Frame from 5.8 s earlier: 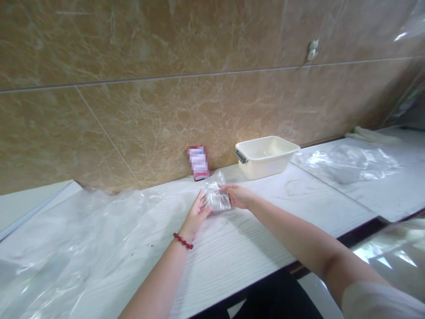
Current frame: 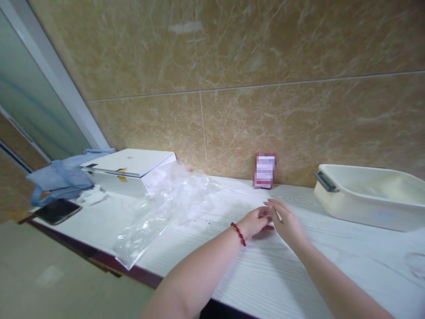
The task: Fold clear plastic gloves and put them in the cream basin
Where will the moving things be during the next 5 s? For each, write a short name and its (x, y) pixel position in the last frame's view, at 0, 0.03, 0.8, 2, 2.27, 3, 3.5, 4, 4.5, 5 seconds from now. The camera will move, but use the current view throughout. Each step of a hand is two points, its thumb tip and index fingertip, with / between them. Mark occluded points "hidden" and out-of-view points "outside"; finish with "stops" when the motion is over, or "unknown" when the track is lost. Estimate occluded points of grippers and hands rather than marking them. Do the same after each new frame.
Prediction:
clear plastic glove: hidden hidden hidden (208, 182) (208, 179) (246, 222) (263, 214) (261, 213) (284, 237) (274, 232)
left hand: (276, 218)/(278, 213) (276, 218)/(278, 213) (246, 203)/(249, 196) (212, 164)/(210, 165) (221, 151)/(217, 154) (272, 199)/(261, 204) (270, 200)/(262, 200) (246, 189)/(245, 190) (283, 203)/(276, 195) (255, 213)/(250, 209)
right hand: (270, 208)/(263, 205) (269, 209)/(262, 206) (269, 210)/(263, 211) (268, 211)/(262, 212) (268, 211)/(262, 212) (274, 213)/(269, 203) (280, 207)/(280, 198) (295, 199)/(282, 204) (274, 203)/(273, 185) (278, 200)/(285, 199)

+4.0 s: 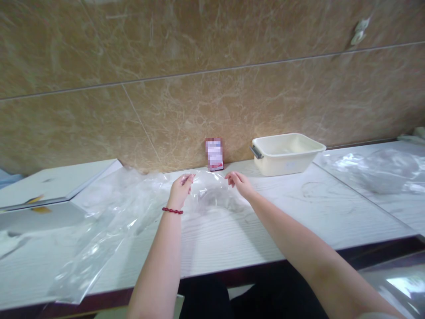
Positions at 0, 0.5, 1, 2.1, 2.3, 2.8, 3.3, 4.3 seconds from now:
clear plastic glove: (211, 191) (222, 204) (217, 203) (223, 205) (223, 199) (214, 182) (216, 185) (215, 166)
left hand: (194, 176)/(196, 177) (215, 178)/(213, 173) (198, 194)/(197, 192) (201, 179)/(199, 182) (200, 176)/(198, 176) (197, 163)/(196, 160) (198, 168)/(198, 167) (197, 146)/(194, 149)
right hand: (233, 172)/(226, 179) (212, 180)/(209, 166) (217, 177)/(220, 175) (241, 179)/(234, 173) (241, 179)/(234, 171) (228, 160)/(225, 158) (225, 173)/(228, 164) (228, 143)/(227, 141)

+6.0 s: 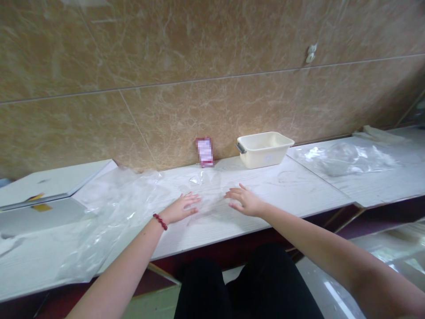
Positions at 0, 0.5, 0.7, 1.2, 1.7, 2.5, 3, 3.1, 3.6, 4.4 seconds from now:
clear plastic glove: (210, 196) (208, 193) (208, 193) (208, 193) (208, 193) (212, 191) (211, 190) (211, 191) (209, 186) (209, 185)
left hand: (200, 211)/(203, 200) (220, 213)/(217, 199) (220, 215)/(218, 201) (207, 191)/(203, 181) (186, 189)/(180, 182) (205, 194)/(205, 186) (210, 197)/(199, 187) (210, 197)/(199, 186) (223, 204)/(222, 191) (225, 206)/(223, 193)
right hand: (229, 205)/(224, 198) (212, 192)/(208, 185) (210, 189)/(211, 178) unknown

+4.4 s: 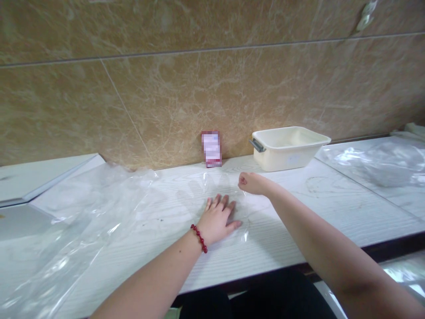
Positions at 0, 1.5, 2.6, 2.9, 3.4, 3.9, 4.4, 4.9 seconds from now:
clear plastic glove: (219, 194) (222, 203) (220, 201) (218, 202) (217, 205) (211, 206) (213, 207) (213, 202)
left hand: (241, 224)/(236, 203) (222, 205)/(225, 200) (229, 212)/(230, 204) (228, 222)/(231, 210) (213, 217)/(215, 219) (181, 194)/(170, 191) (184, 188)/(181, 191) (192, 203)/(186, 196)
right hand: (242, 186)/(240, 186) (241, 208)/(233, 199) (243, 213)/(231, 199) (244, 214)/(230, 199) (245, 213)/(231, 199) (244, 213)/(231, 198) (244, 213)/(231, 198) (235, 197)/(230, 191)

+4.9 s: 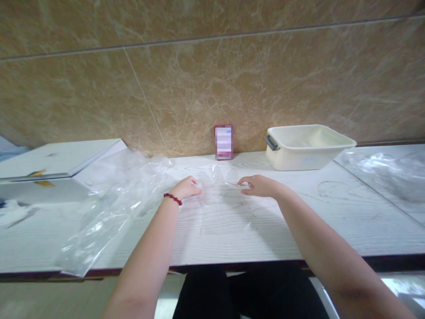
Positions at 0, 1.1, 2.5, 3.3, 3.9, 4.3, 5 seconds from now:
clear plastic glove: (222, 195) (211, 192) (213, 197) (213, 196) (216, 194) (214, 197) (216, 204)
left hand: (202, 192)/(197, 185) (198, 186)/(198, 187) (202, 197)/(204, 187) (202, 199)/(203, 186) (200, 195)/(201, 186) (197, 183)/(197, 183) (206, 187)/(207, 187)
right hand: (243, 192)/(238, 185) (213, 192)/(204, 190) (221, 186)/(214, 190) (216, 190)/(215, 186) (222, 186)/(221, 182) (231, 201)/(228, 199) (232, 224)/(232, 224)

